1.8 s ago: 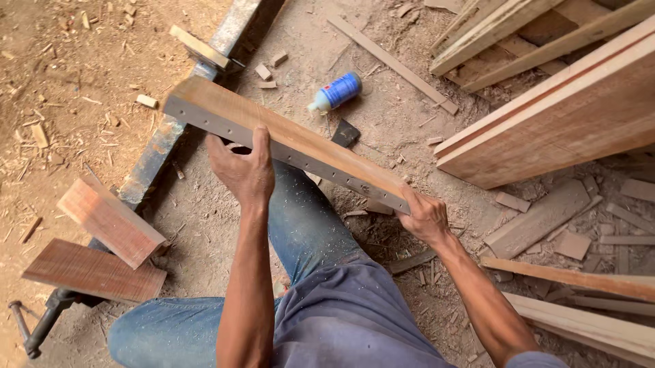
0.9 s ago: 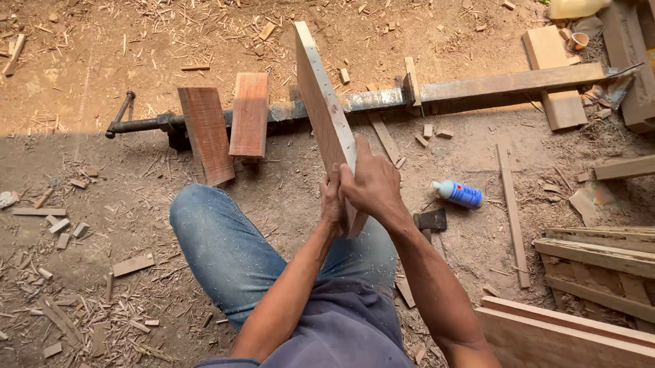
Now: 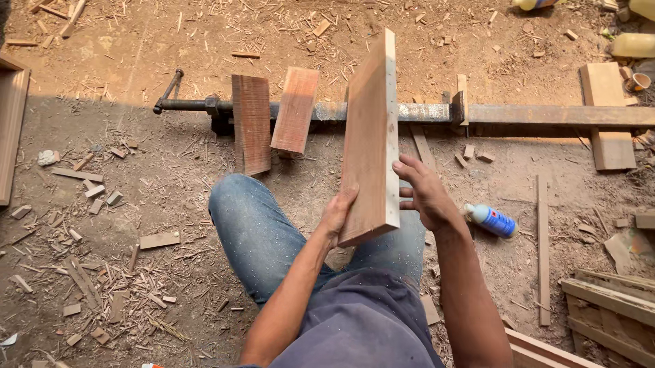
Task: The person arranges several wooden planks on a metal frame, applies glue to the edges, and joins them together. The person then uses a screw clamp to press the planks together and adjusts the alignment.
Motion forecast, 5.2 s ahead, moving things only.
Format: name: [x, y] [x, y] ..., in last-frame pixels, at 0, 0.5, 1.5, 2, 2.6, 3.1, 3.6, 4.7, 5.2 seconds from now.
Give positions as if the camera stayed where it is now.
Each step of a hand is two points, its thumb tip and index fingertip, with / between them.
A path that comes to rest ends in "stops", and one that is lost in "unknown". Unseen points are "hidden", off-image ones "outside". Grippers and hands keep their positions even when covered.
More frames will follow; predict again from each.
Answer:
wide reddish-brown plank: [368, 143] [365, 154] [360, 144] [355, 143] [353, 129] [297, 107] [308, 88] [313, 109] [313, 109]
plank with pale blotches: [537, 358] [537, 358] [537, 358] [537, 358] [537, 358] [537, 358] [537, 358] outside outside
short dark reddish wood block: [252, 124] [252, 124] [252, 124] [252, 124] [242, 83] [242, 76] [242, 79] hidden hidden
short light wood block: [295, 110] [289, 109] [283, 109] [264, 122] [259, 90] [257, 90] [257, 97] hidden hidden
left hand: [354, 188]/[364, 192] [304, 140]/[275, 129] [294, 129]/[270, 127] [274, 142]/[226, 132] [269, 116]/[226, 93] [269, 116]/[225, 93] [268, 128]/[224, 95] unknown
right hand: [398, 169]/[398, 160] [370, 193]/[382, 198] [365, 191]/[378, 197] [363, 188]/[375, 195] [350, 182]/[370, 187] [303, 154]/[320, 159] [305, 142]/[320, 151] outside outside

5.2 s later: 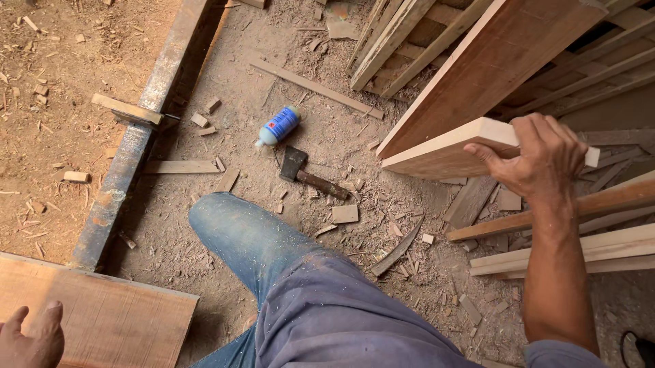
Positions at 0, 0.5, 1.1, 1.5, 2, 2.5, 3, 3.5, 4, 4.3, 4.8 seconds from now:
plank with pale blotches: [471, 151] [370, 184] [393, 200] [379, 164] [96, 248] [104, 250] [90, 254] [104, 262] [103, 253] stops
left hand: [66, 294]/[19, 307] [70, 312]/[41, 320] [90, 313]/[72, 312] [193, 240]/[198, 245] [128, 240]/[173, 202] [141, 245]/[181, 215] [120, 244]/[172, 208] [127, 264]/[136, 235] [120, 256]/[128, 222] [118, 260]/[128, 225] [124, 258]/[135, 228]
right hand: [464, 150]/[509, 136] [284, 209]/[290, 197] [351, 214]/[365, 201] [381, 166]/[411, 137] [200, 298]/[188, 266] [172, 306]/[169, 256] [180, 306]/[169, 258] [241, 351]/[211, 349] [233, 331]/[202, 331] [235, 332]/[210, 333] [238, 340]/[204, 338]

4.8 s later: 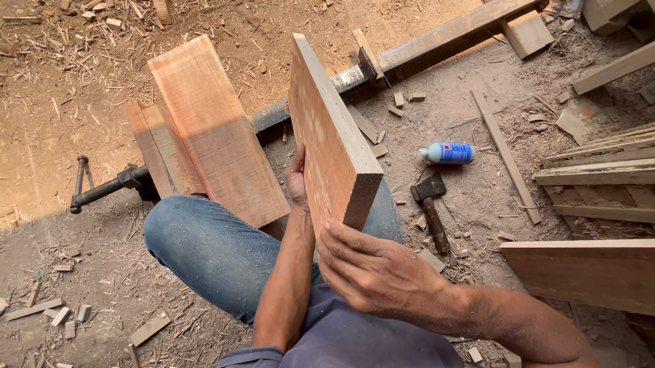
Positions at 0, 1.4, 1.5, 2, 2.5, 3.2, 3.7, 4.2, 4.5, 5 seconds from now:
plank with pale blotches: [330, 138] [276, 110] [274, 108] [274, 104] [274, 104] [254, 49] [306, 79] [284, 100] [302, 93] [306, 94]
left hand: [299, 148]/[321, 135] [273, 201]/[288, 215] [271, 203]/[286, 214] [276, 203]/[286, 212] [280, 201]/[286, 214] [228, 83]/[165, 46] [279, 114]/[287, 139] [272, 140]/[272, 153] [263, 172]/[262, 178] [262, 177]/[261, 181]
right hand: [349, 278]/[331, 253] [299, 106]/[314, 127] [298, 106]/[316, 121] [298, 111]/[319, 111] [299, 115]/[317, 116] [324, 24]/outside [364, 39]/[393, 21] [315, 123]/[319, 132] [321, 113]/[331, 130] [360, 128]/[368, 128]

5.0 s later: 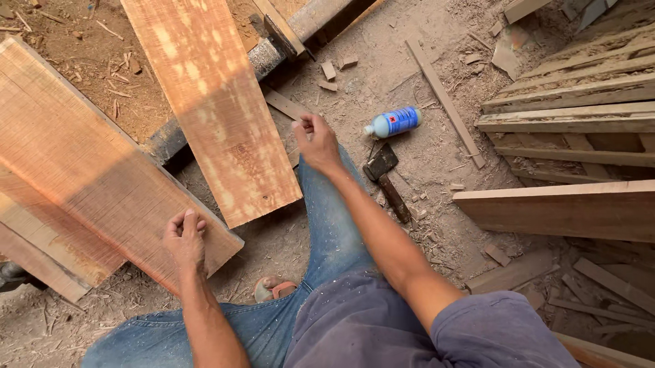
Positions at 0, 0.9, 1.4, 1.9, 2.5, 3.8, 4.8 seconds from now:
wide reddish-brown plank: [107, 174] [107, 174] [107, 174] [107, 174] [89, 187] [72, 228] [66, 225]
plank with pale blotches: [210, 97] [210, 97] [217, 94] [242, 66] stops
hatchet with wooden handle: [387, 179] [381, 178] [380, 176] [404, 183] [269, 176] [165, 144] [149, 144]
left hand: [190, 208]/[191, 209] [208, 199]/[199, 194] [209, 124]/[220, 152] [215, 163]/[176, 162] [177, 227]/[103, 209] [140, 273]/[70, 257] [143, 272]/[69, 257]
right hand: [294, 121]/[303, 114] [374, 197]/[396, 180] [372, 195]/[389, 179] [396, 200]/[400, 195] [278, 178]/[288, 181] [171, 152]/[186, 149] [155, 155]/[168, 152]

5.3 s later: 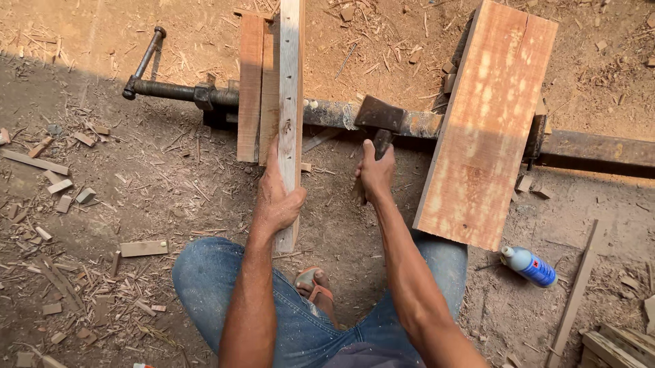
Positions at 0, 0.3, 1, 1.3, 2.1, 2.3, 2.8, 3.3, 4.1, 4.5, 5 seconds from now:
wide reddish-brown plank: [290, 123] [291, 120] [338, 105] [339, 100] [340, 111] [339, 111] [331, 103] [328, 111] [331, 115] [335, 121] [343, 119]
plank with pale blotches: [487, 125] [487, 125] [487, 125] [483, 126] [432, 133] [418, 131] [407, 113] [408, 118] [407, 116] [406, 119] [403, 119]
hatchet with wooden handle: [379, 136] [383, 140] [354, 254] stops
left hand: [297, 188]/[276, 131] [299, 189]/[276, 134] [356, 189]/[348, 144] [351, 185]/[347, 142] [300, 172]/[251, 197] [300, 186]/[258, 210] [301, 193]/[263, 214] [310, 202]/[279, 229] [353, 212]/[330, 210] [353, 211]/[340, 209] [351, 207]/[344, 206]
right hand: [371, 141]/[377, 147] [368, 148]/[375, 154] [462, 200]/[477, 197] [490, 168]/[500, 181] [433, 171]/[428, 192] [424, 170]/[421, 192] [418, 159]/[417, 175] [416, 160]/[415, 174] [409, 163]/[419, 171] [407, 162]/[419, 171] [418, 168]/[434, 171]

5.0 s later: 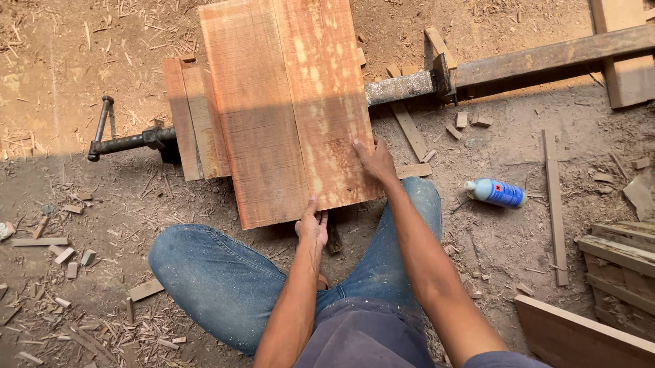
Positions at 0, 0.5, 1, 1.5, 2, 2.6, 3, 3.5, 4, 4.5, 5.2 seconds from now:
wide reddish-brown plank: [256, 112] [287, 148] stops
wide brown plank: [578, 337] [578, 337] outside outside outside outside [546, 334] [505, 315] [510, 149] [388, 91] [398, 83]
left hand: [313, 192]/[311, 194] [336, 211]/[338, 210] [350, 206]/[353, 205] [448, 250]/[446, 239] outside outside outside/[533, 323] [456, 356]/[493, 298] [402, 300]/[399, 241] [379, 202]/[370, 182] [375, 198]/[380, 201]
right hand: [352, 136]/[374, 136] [634, 292]/[645, 292] outside outside [439, 351]/outside [441, 363]/outside outside [500, 310]/[478, 285] [507, 209]/[475, 188] [427, 140]/[417, 158] [438, 122]/[446, 134]

